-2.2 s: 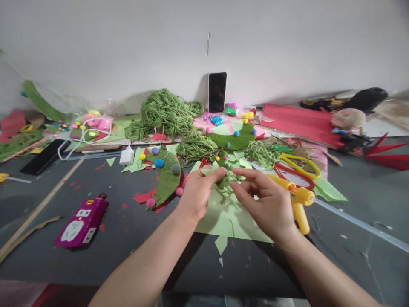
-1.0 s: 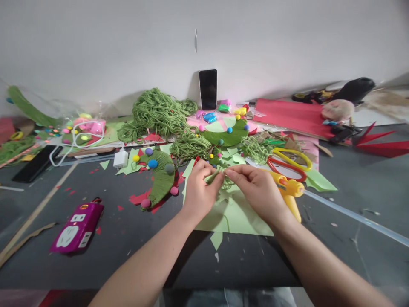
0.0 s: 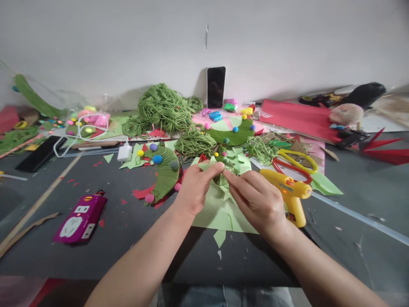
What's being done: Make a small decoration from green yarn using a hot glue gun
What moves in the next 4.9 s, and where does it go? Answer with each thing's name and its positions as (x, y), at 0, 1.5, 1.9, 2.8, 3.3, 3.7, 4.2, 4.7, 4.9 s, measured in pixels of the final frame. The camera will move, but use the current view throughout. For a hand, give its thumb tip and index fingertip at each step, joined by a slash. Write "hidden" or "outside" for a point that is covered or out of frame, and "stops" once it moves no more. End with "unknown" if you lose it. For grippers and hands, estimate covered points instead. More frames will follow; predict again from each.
small yarn-wrapped green paper piece: (215, 171) (215, 170) (218, 171) (214, 172) (202, 163) (194, 158) (192, 162) (200, 163) (205, 164)
loose green yarn strand: (222, 182) (227, 186) (229, 186) (229, 185) (223, 178) (217, 176) (215, 171) (223, 179) (223, 181)
left hand: (226, 163)/(220, 174) (226, 164)/(221, 172) (230, 166)/(221, 176) (227, 167)/(226, 178) (202, 151)/(201, 157) (196, 149)/(194, 150) (210, 156)/(203, 171) (215, 160)/(207, 172) (221, 161)/(213, 172)
right hand: (233, 182)/(221, 172) (226, 175)/(230, 175) (231, 175)/(235, 180) (229, 172)/(228, 177) (234, 177)/(234, 187) (227, 173)/(231, 187) (228, 165)/(221, 170) (235, 160)/(228, 170) (231, 163)/(228, 172)

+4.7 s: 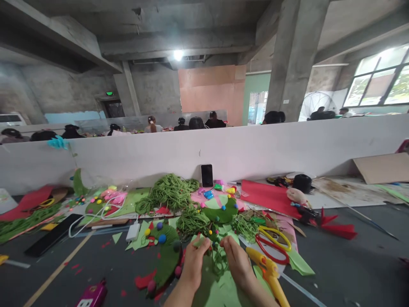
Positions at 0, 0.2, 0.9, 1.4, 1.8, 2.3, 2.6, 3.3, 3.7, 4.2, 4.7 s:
small yarn-wrapped green paper piece: (201, 242) (204, 244) (205, 247) (213, 249) (217, 253) (214, 247) (214, 246) (213, 250) (213, 255) stops
loose green yarn strand: (218, 258) (218, 259) (217, 270) (220, 267) (224, 267) (222, 268) (223, 264) (222, 266) (223, 271) stops
left hand: (211, 240)/(206, 250) (214, 241)/(209, 250) (215, 242)/(212, 249) (210, 238)/(215, 245) (215, 241)/(220, 245) (220, 248)/(216, 247) (219, 246)/(215, 247) (222, 249)/(222, 251) (219, 255)/(221, 254) (224, 255)/(223, 255) (223, 257)/(223, 256)
right hand: (225, 240)/(222, 249) (222, 242)/(222, 250) (214, 253)/(211, 241) (219, 249)/(217, 243) (223, 245)/(223, 246) (223, 250)/(223, 252) (224, 248)/(221, 250) (224, 251)/(221, 253) (222, 254)/(220, 257) (224, 251)/(223, 255) (223, 254)/(223, 260)

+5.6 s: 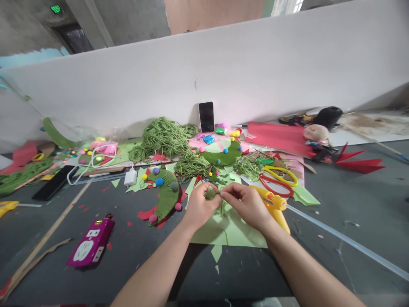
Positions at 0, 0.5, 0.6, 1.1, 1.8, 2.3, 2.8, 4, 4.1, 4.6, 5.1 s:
left hand: (220, 196)/(218, 195) (217, 200)/(214, 198) (216, 201)/(214, 199) (217, 202)/(216, 198) (210, 180)/(218, 187) (219, 192)/(219, 195) (217, 193)/(212, 202) (220, 187)/(219, 191) (219, 187)/(217, 193) (217, 185)/(216, 187) (217, 185)/(215, 190)

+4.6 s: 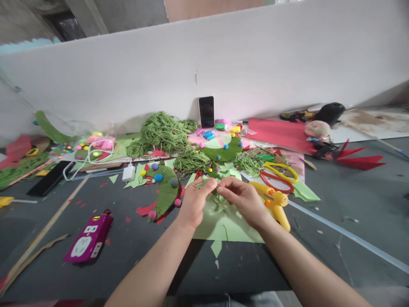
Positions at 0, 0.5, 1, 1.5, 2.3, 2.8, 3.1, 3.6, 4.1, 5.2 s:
left hand: (217, 180)/(216, 183) (217, 180)/(215, 185) (219, 182)/(215, 190) (221, 192)/(212, 185) (224, 193)/(217, 196) (217, 181)/(214, 184) (218, 183)/(216, 186) (216, 182)/(215, 186) (222, 187)/(222, 190) (216, 182)/(214, 188)
right hand: (218, 189)/(220, 189) (219, 188)/(221, 192) (218, 193)/(219, 197) (224, 189)/(224, 194) (223, 188)/(229, 198) (222, 191)/(215, 189) (222, 192)/(217, 193) (225, 185)/(223, 183) (223, 189)/(224, 188) (218, 191)/(220, 192)

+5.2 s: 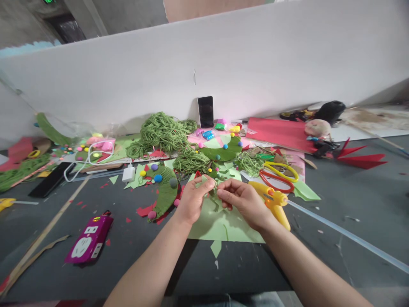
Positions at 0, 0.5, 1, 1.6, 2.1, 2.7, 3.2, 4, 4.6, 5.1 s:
left hand: (215, 182)/(214, 189) (217, 189)/(210, 185) (223, 195)/(219, 194) (218, 183)/(217, 187) (217, 182)/(214, 188) (213, 180)/(210, 186) (219, 184)/(216, 190) (222, 188)/(223, 186) (218, 191)/(216, 195) (214, 189)/(213, 194)

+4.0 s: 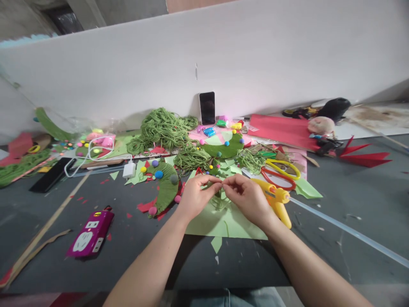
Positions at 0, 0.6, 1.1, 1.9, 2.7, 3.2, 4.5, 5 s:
left hand: (223, 185)/(224, 183) (219, 188)/(217, 192) (215, 186)/(214, 190) (218, 186)/(221, 187) (217, 180)/(218, 184) (221, 181)/(218, 188) (220, 181)/(222, 186) (219, 177)/(222, 181)

